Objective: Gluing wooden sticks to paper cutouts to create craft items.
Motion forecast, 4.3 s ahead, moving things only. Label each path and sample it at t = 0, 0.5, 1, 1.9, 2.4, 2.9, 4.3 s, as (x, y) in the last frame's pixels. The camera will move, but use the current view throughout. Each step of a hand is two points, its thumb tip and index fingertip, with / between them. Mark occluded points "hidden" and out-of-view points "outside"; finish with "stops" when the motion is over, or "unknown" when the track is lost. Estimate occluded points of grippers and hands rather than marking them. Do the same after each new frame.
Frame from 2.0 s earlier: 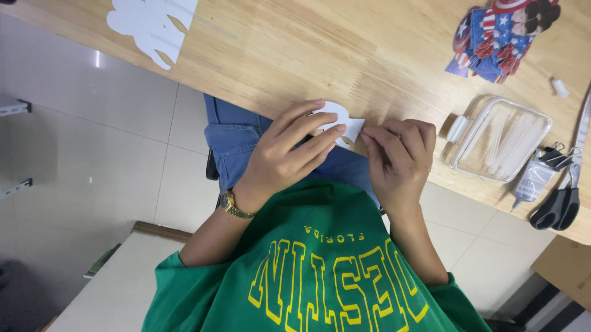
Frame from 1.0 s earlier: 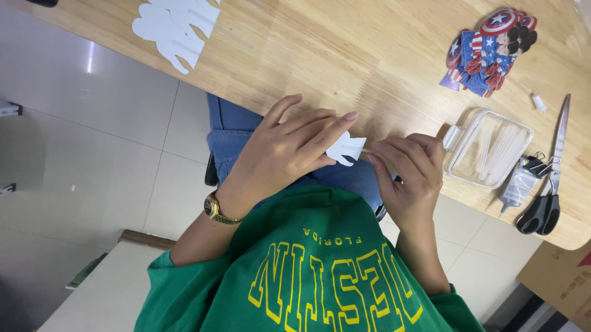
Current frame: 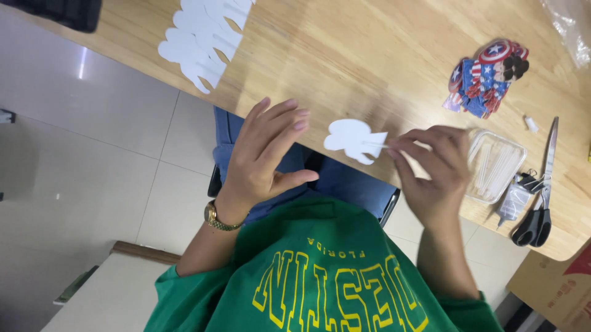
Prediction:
white paper cutout with stick: (355, 140) outside outside outside outside outside (326, 128)
left hand: (319, 175)/(305, 126) (317, 171)/(326, 162) (314, 155)/(323, 158) (321, 163)/(331, 161) (331, 160)/(336, 157) (327, 163)/(337, 162) (306, 150)/(325, 88)
right hand: (389, 143)/(393, 141) outside outside outside outside outside (381, 144)/(394, 148)

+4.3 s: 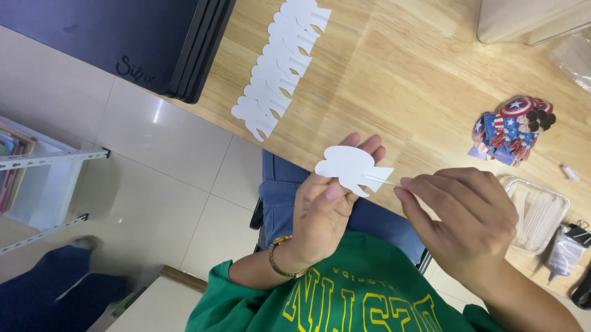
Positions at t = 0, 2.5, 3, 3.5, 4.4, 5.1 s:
white paper cutout with stick: (353, 169) hidden hidden hidden outside outside

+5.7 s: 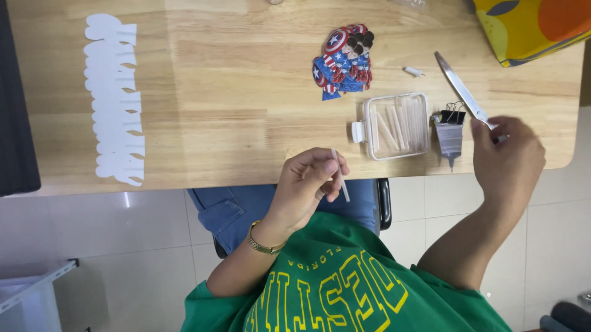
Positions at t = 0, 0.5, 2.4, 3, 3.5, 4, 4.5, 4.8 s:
thin translucent stick: (341, 175) (332, 186) hidden (266, 212) (289, 238) (296, 241) stops
glue tube with binder clip: (449, 136) (474, 139) (355, 113) (270, 212) (251, 270) (241, 276) (236, 271) (239, 266)
left hand: (334, 165)/(340, 167) (326, 178)/(336, 178) (241, 170)/(249, 160) (262, 212)/(270, 196) (286, 242)/(298, 225) (295, 246)/(305, 231) stops
right hand: (470, 123)/(480, 126) (482, 127)/(482, 138) (382, 76)/(370, 71) (332, 161)/(320, 137) (340, 199)/(324, 183) (337, 206)/(324, 191) (331, 207)/(321, 195) (330, 206)/(321, 195)

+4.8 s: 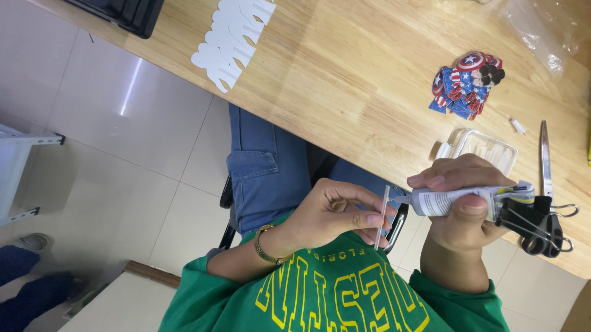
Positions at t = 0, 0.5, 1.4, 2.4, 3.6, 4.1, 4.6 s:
thin translucent stick: (381, 218) (381, 219) (382, 220) (381, 221) (381, 220) (382, 217) (382, 200)
glue tube with binder clip: (464, 201) (468, 203) (470, 204) (466, 207) (460, 219) (464, 217) (550, 194)
left hand: (380, 222)/(392, 214) (381, 223)/(393, 215) (382, 224)/(394, 217) (382, 225)/(394, 217) (381, 223)/(394, 215) (380, 219)/(395, 214) (380, 201)/(394, 197)
right hand: (474, 199)/(440, 188) (481, 201)/(444, 187) (487, 204)/(452, 187) (477, 210)/(447, 190) (471, 220)/(438, 202) (479, 219)/(445, 199) (584, 189)/(555, 177)

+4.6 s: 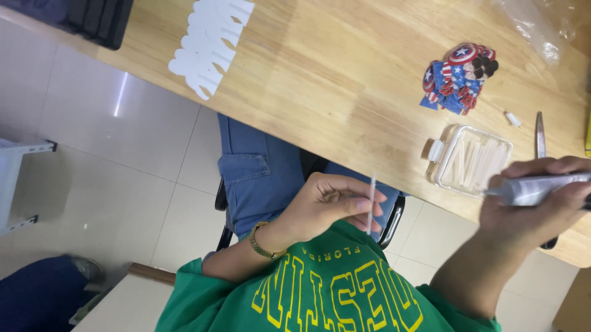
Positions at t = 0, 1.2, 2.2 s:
thin translucent stick: (371, 204) (439, 178) (476, 179)
glue tube with binder clip: (545, 190) (519, 187) (519, 187)
left hand: (369, 205)/(384, 200) (452, 174)/(461, 174) (455, 81)/(477, 31)
right hand: (580, 185)/(550, 171) (441, 192)/(424, 184) (476, 189)/(467, 184)

